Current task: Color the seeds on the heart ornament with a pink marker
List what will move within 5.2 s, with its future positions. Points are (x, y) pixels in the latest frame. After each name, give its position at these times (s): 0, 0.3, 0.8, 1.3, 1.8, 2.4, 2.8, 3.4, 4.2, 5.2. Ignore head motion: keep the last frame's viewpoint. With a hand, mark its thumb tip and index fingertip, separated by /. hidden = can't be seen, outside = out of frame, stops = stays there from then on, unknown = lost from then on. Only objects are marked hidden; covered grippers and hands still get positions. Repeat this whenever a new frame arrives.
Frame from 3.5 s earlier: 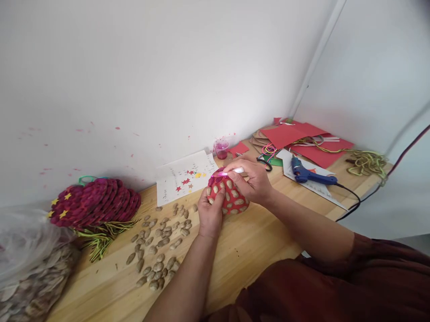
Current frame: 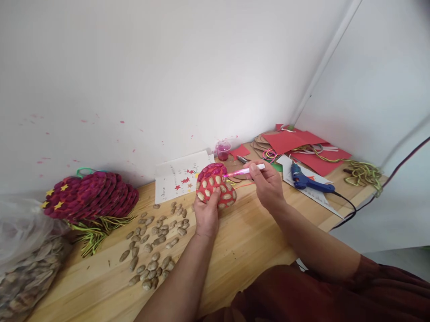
pink and white marker: (247, 171) (244, 175) (243, 176) (243, 177) (245, 176) (243, 177) (241, 170) (240, 177) (239, 179) (242, 175)
right hand: (250, 163)/(245, 169) (244, 172)/(240, 175) (242, 174)/(238, 176) (242, 176)/(238, 178) (243, 175)/(239, 178) (239, 175)/(237, 178) (238, 169)/(236, 173) (236, 175)/(235, 178) (236, 179)/(234, 182) (240, 173)/(236, 177)

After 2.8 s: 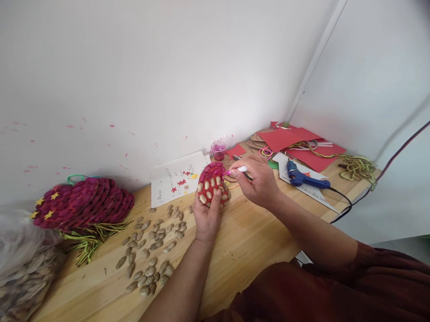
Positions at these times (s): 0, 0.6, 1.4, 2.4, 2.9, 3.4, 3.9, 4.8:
pink and white marker: (236, 170) (235, 177) (234, 179) (237, 175) (236, 175) (238, 172) stops
right hand: (232, 169)/(231, 173) (231, 176)/(230, 179) (231, 179)/(230, 182) (235, 173)/(231, 177) (235, 173)/(231, 176) (237, 171)/(234, 174) (237, 171)/(233, 174) (239, 168)/(235, 171)

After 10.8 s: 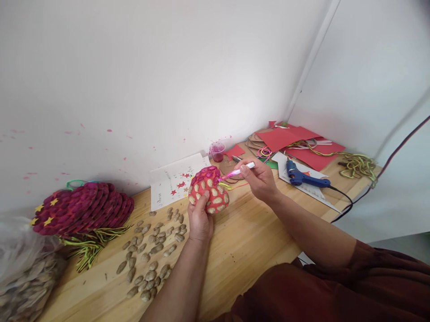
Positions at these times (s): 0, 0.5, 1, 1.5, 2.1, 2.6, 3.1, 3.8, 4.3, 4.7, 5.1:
pink and white marker: (239, 170) (239, 168) (239, 170) (240, 169) (240, 166) (221, 140) (218, 144) (234, 167) stops
right hand: (241, 165)/(237, 171) (241, 164)/(237, 169) (240, 166)/(236, 170) (240, 165)/(236, 169) (241, 160)/(238, 165) (217, 140)/(219, 143) (215, 143)/(217, 146) (236, 155)/(232, 163) (233, 165)/(229, 169) (233, 165)/(230, 169) (234, 164)/(232, 167)

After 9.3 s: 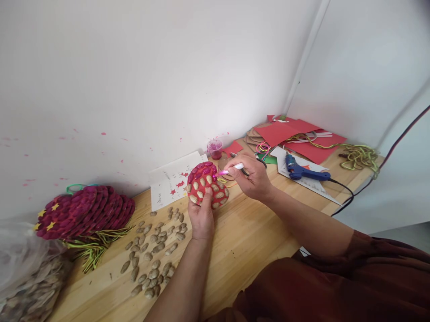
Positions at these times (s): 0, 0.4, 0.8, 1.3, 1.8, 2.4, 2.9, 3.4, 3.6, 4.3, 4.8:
left hand: (211, 186)/(203, 179) (210, 186)/(202, 179) (210, 185)/(202, 179) (208, 185)/(201, 179) (209, 185)/(200, 179) (208, 186)/(201, 179) (205, 185)/(198, 180) (203, 185)/(197, 180) stops
right hand: (228, 167)/(226, 173) (228, 168)/(227, 173) (232, 163)/(229, 168) (231, 165)/(231, 172) (227, 171)/(227, 175) (224, 176)/(225, 180) (228, 172)/(228, 177) stops

